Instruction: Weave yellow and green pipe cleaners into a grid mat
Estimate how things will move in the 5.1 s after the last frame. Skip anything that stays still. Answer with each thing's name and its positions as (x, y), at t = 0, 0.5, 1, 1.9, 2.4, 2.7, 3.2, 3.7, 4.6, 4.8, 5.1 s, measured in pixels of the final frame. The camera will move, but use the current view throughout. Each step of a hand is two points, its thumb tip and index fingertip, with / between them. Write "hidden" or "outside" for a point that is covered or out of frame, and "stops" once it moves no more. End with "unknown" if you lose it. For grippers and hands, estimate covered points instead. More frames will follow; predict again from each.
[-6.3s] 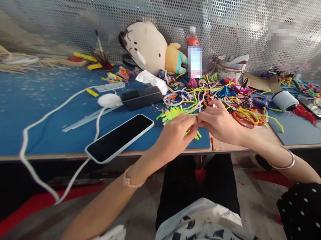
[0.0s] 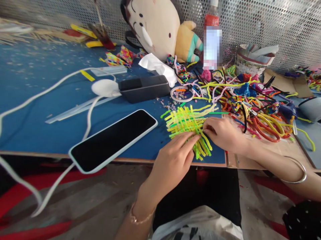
left hand: (188, 145)/(202, 136) (188, 145)/(201, 135) (188, 145)/(201, 136) (193, 144)/(201, 143) (194, 139)/(197, 145) (194, 141)/(201, 141) (194, 137)/(199, 142) (191, 129)/(196, 133) (194, 131)/(195, 136) (194, 132)/(196, 136) (192, 133)/(195, 136)
right hand: (209, 130)/(206, 134) (208, 128)/(205, 133) (205, 129)/(202, 133) (201, 131)/(199, 136) (202, 130)/(200, 135) (203, 130)/(199, 134) (204, 130)/(199, 135) (201, 129)/(197, 134) (203, 131)/(196, 133) stops

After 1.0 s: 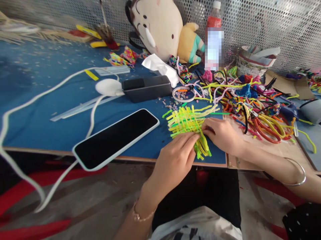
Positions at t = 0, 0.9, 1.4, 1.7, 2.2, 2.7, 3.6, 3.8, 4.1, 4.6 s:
left hand: (189, 144)/(202, 136) (194, 144)/(202, 143) (195, 139)/(197, 145) (195, 141)/(202, 142) (195, 137)/(200, 142) (193, 129)/(197, 134) (195, 131)/(196, 136) (195, 132)/(197, 136) (193, 133)/(196, 136) (190, 133)/(194, 137)
right hand: (206, 129)/(203, 134) (202, 131)/(200, 136) (203, 130)/(201, 135) (204, 131)/(200, 135) (205, 131)/(200, 136) (202, 130)/(198, 134) (204, 131)/(197, 133) (204, 131)/(197, 132) (205, 133)/(197, 133) (201, 131)/(200, 136)

